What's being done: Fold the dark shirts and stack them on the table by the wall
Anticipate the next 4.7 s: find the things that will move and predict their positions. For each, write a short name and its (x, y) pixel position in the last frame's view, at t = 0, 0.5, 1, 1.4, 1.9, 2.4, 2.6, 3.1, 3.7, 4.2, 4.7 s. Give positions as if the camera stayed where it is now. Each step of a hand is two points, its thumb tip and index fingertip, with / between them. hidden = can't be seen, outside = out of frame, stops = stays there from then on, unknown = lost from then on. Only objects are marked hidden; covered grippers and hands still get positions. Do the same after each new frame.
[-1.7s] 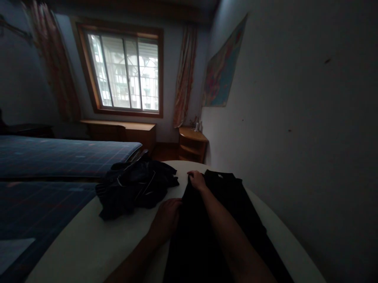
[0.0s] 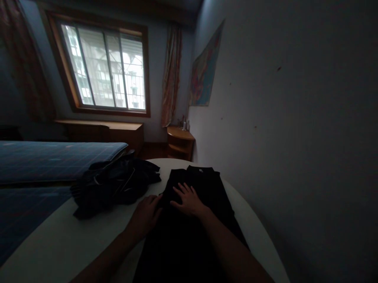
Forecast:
black shirt: (192, 220) (191, 225) (189, 225) (189, 223) (191, 221) (192, 220) (192, 219) (194, 219) (200, 219) (205, 223) (209, 225)
left hand: (158, 209)/(163, 196) outside/(178, 270) unknown
right hand: (169, 202)/(173, 188) (169, 201)/(173, 188) (174, 203)/(175, 190) (174, 204)/(175, 191) (172, 206)/(173, 190) (172, 202)/(174, 190) (176, 196)/(176, 188) (177, 181)/(182, 178) (188, 177)/(191, 174) (189, 192)/(196, 180) (196, 199)/(197, 182)

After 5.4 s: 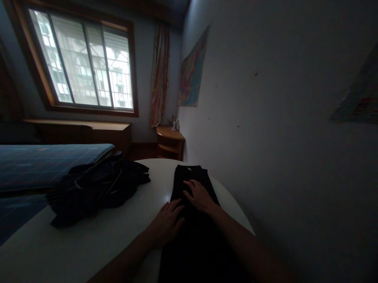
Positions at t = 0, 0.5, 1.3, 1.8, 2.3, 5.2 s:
black shirt: (195, 220) (191, 214) (176, 204) (180, 214) (178, 217) (178, 218)
left hand: (182, 219)/(186, 206) (174, 207)/(178, 206) (162, 198)/(163, 192) (172, 211)/(174, 201) (169, 275)/(180, 275) unknown
right hand: (184, 191)/(184, 181) (175, 187)/(177, 179) (159, 177)/(162, 170) (185, 196)/(185, 185) (184, 199)/(183, 189) (179, 214)/(175, 197)

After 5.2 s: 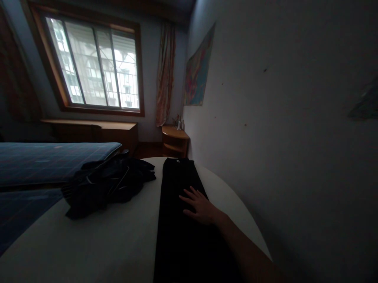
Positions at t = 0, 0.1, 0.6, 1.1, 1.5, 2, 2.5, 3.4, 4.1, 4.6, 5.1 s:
black shirt: (183, 215) (183, 216) (182, 218) (181, 221) (184, 212) (179, 203) (180, 202) (178, 200) (180, 203) stops

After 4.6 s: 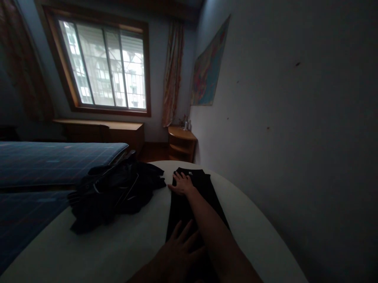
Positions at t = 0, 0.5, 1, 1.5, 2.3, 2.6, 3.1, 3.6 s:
left hand: outside/(216, 244) outside/(213, 246) outside/(213, 248) outside/(214, 248) outside/(216, 255) outside/(215, 256) outside/(213, 254) outside/(212, 253)
right hand: (167, 185)/(173, 175) (199, 176)/(205, 172) (196, 179)/(204, 174) (197, 185)/(201, 179) (193, 185)/(197, 180) (184, 189)/(192, 179) unknown

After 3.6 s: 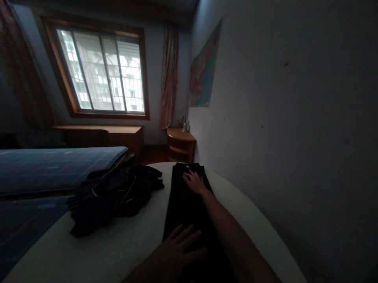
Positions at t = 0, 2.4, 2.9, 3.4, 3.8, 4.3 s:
black shirt: (190, 212) hidden hidden (198, 254) (196, 234) (192, 227)

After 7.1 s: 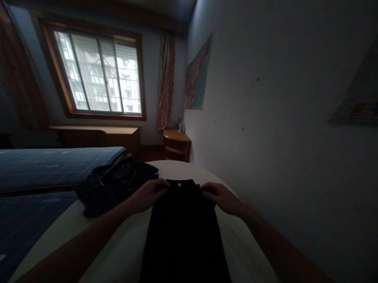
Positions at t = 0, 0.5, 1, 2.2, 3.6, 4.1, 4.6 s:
black shirt: (183, 228) (183, 215) (181, 216) (181, 221) (182, 217) (182, 227) (181, 244)
left hand: (168, 190)/(170, 189) (169, 173)/(171, 171) (164, 181)/(167, 175) (154, 243)/(153, 226) (150, 251)/(159, 249) (143, 270)/(166, 267) outside
right hand: (202, 193)/(199, 191) (195, 175)/(193, 171) (195, 179)/(193, 173) (210, 244)/(207, 222) (196, 256)/(185, 245) (202, 269)/(192, 259) outside

